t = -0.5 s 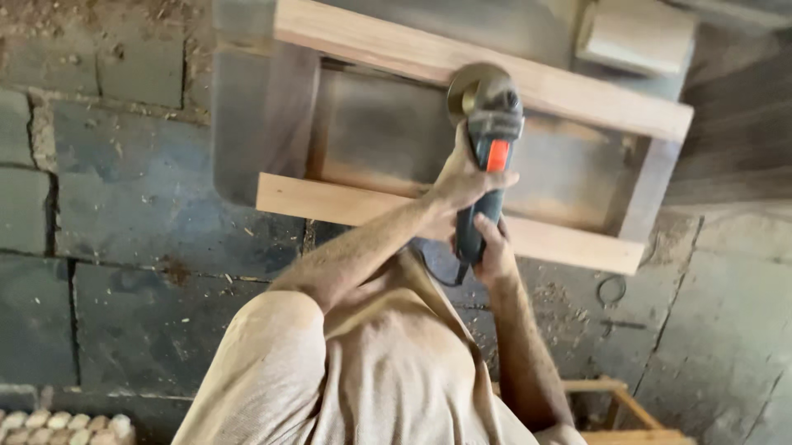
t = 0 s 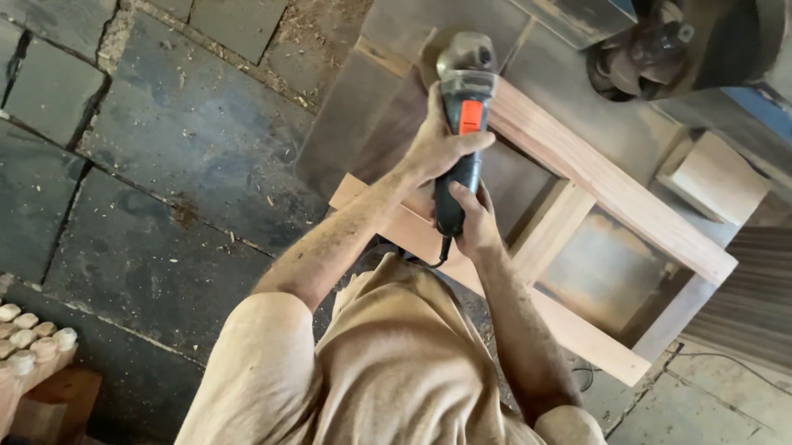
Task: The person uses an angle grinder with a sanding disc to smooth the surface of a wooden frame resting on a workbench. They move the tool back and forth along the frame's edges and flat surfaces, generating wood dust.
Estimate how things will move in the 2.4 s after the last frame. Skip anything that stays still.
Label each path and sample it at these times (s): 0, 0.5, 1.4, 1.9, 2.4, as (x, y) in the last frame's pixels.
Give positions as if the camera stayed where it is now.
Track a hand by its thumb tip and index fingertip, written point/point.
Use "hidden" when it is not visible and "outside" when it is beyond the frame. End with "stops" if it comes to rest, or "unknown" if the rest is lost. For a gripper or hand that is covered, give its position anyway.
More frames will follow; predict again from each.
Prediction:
angle grinder with orange switch: (463, 126) (412, 157) (389, 274) (563, 351) (632, 311)
left hand: (488, 139)/(459, 88) (432, 169)/(389, 116) (418, 284)/(373, 238) (575, 378)/(576, 320) (643, 335)/(643, 280)
right hand: (456, 186)/(450, 176) (408, 220)/(406, 202) (408, 330)/(411, 286) (531, 392)/(520, 369) (595, 342)/(584, 325)

